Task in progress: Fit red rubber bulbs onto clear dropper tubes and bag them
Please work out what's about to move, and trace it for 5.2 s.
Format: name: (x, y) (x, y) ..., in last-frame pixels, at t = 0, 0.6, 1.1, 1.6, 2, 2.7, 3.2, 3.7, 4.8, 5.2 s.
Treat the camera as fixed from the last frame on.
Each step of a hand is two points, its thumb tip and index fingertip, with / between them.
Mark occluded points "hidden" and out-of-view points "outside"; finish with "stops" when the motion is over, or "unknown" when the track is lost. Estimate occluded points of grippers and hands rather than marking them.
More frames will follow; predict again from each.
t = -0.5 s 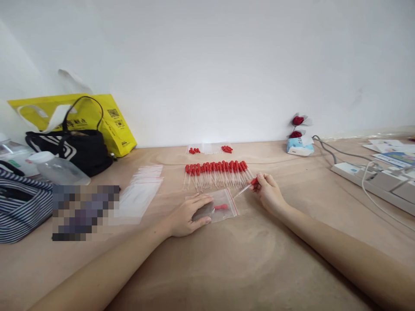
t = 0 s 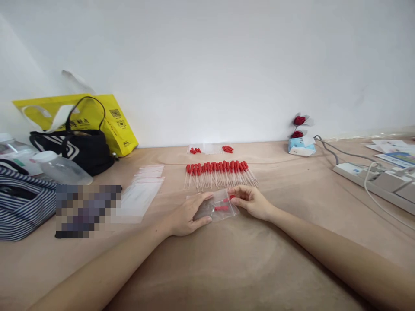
dropper with red bulb: (225, 200) (216, 202) (216, 202) (216, 202) hidden hidden hidden hidden hidden hidden
dropper with red bulb: hidden (245, 171) (243, 170) (243, 184) (221, 197) (218, 200) (218, 200) (218, 200) hidden hidden
dropper with red bulb: hidden hidden hidden hidden hidden hidden (235, 171) (243, 181) (218, 198) (218, 198)
left hand: (209, 219)/(214, 196) (209, 215)/(213, 206) (204, 213)/(211, 202) (206, 215)/(210, 196) stops
right hand: (230, 201)/(231, 195) (240, 170)/(239, 170) (243, 154)/(244, 158) (252, 172)/(255, 178) (231, 191)/(233, 191) (236, 168)/(236, 171) (233, 158)/(234, 161) (250, 168)/(253, 174) (226, 195)/(231, 204) (237, 183)/(239, 184)

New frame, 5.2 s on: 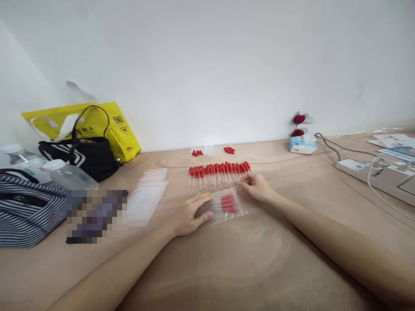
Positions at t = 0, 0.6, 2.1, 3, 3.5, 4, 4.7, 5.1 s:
dropper with red bulb: hidden hidden (252, 173) (249, 182) (235, 189) (222, 197) hidden hidden
left hand: (212, 214)/(215, 199) (211, 215)/(216, 203) (210, 216)/(218, 208) (211, 215)/(216, 199) (211, 216)/(216, 198) (212, 215)/(215, 195) (212, 215)/(217, 197) (213, 216)/(217, 198)
right hand: (240, 183)/(242, 184) (244, 164)/(242, 164) (248, 161)/(249, 163) (259, 171)/(261, 172) (242, 182)/(247, 183) (231, 193)/(233, 190) (230, 190)/(229, 192) (228, 201)/(237, 203)

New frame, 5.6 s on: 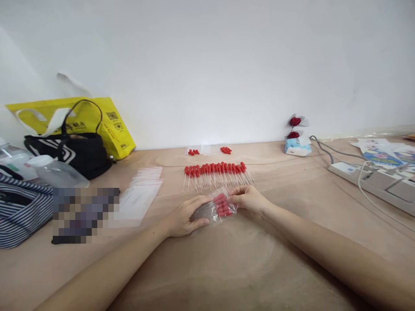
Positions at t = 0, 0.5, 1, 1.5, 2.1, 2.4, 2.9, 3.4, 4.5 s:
clear zip bag: (215, 207) (216, 209) (259, 165) (263, 171) (266, 169) stops
clear zip bag: (134, 207) (134, 207) (134, 207) (126, 207) (205, 208) stops
dropper with red bulb: hidden hidden hidden hidden (246, 173) (248, 163) (239, 185) (238, 186) (220, 204)
left hand: (208, 221)/(213, 201) (208, 223)/(214, 202) (174, 192)/(171, 184) (146, 196)/(148, 198) (213, 222)/(215, 207) (209, 224)/(211, 201) (213, 222)/(216, 203) (213, 222)/(216, 203) (207, 221)/(212, 204)
right hand: (226, 200)/(231, 196) (222, 200)/(229, 201) (271, 166)/(271, 165) (273, 173)/(279, 170) (244, 171)/(246, 174) (245, 164)/(246, 169) (237, 183)/(245, 168) (236, 183)/(244, 170) (227, 201)/(228, 199)

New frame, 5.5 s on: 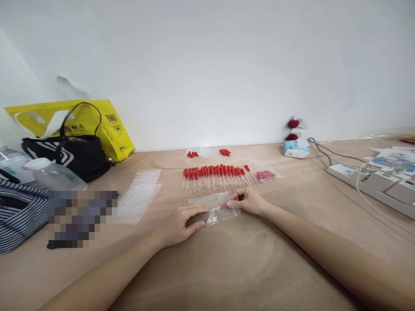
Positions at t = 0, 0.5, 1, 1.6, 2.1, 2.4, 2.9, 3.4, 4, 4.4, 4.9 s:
dropper with red bulb: (251, 175) (250, 173) (253, 168) (246, 189) (228, 202) (219, 208) (220, 208) (220, 208) (220, 208) hidden hidden
dropper with red bulb: hidden hidden hidden hidden hidden hidden hidden (247, 178) (248, 187) (239, 190) (221, 203)
right hand: (227, 203)/(229, 204) (247, 172)/(247, 173) (250, 167)/(252, 157) (247, 182)/(253, 173) (233, 202)/(232, 202) (229, 207)/(223, 209) (232, 203)/(234, 202) (244, 176)/(243, 173) (252, 178)/(254, 171) (244, 184)/(249, 183) (230, 200)/(233, 196)

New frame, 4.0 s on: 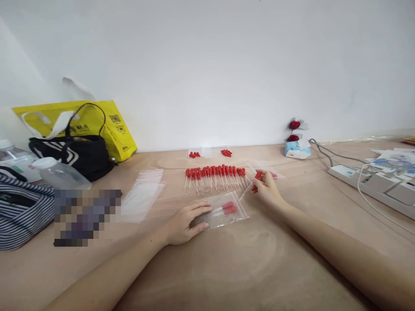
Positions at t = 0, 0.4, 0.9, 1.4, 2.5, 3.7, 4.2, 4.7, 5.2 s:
dropper with red bulb: (250, 187) (241, 190) (224, 203) (222, 205) hidden hidden hidden hidden hidden
dropper with red bulb: hidden hidden hidden hidden (244, 186) (223, 203) stops
right hand: (254, 178)/(256, 171) (247, 184)/(251, 183) (232, 200)/(235, 196) (234, 193)/(236, 195) (247, 182)/(252, 179) (236, 210)/(240, 208) (239, 199)/(243, 198) (241, 173)/(242, 168) (250, 181)/(258, 172)

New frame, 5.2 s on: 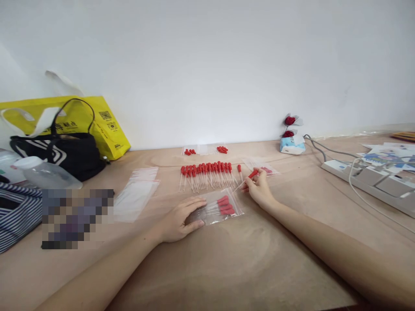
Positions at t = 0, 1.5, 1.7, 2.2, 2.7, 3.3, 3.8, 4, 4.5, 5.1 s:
clear zip bag: (218, 206) (216, 208) (215, 207) (215, 207) (215, 207) (222, 206) (265, 165) stops
clear zip bag: hidden (130, 204) (130, 204) (130, 204) (130, 204) (130, 204) (130, 204) (127, 200) (199, 204) (207, 208)
dropper with red bulb: (246, 181) (217, 200) hidden hidden hidden hidden hidden hidden hidden hidden
dropper with red bulb: (241, 174) (241, 174) (241, 174) (241, 174) (241, 174) (241, 174) (241, 174) (241, 174) (239, 175) (245, 183)
left hand: (202, 223)/(208, 204) (203, 222)/(208, 203) (202, 223)/(207, 203) (202, 222)/(208, 203) (202, 222)/(208, 203) (202, 221)/(208, 203) (155, 191)/(145, 191) (147, 193)/(144, 199) (197, 215)/(206, 209) (208, 223)/(214, 209)
right hand: (245, 178)/(252, 169) (224, 197)/(223, 198) (224, 201)/(219, 198) (231, 212)/(220, 197) (230, 207)/(227, 198) (230, 195)/(236, 196) (271, 161)/(274, 167) (272, 166)/(277, 166) (238, 172)/(241, 167) (245, 178)/(245, 166)

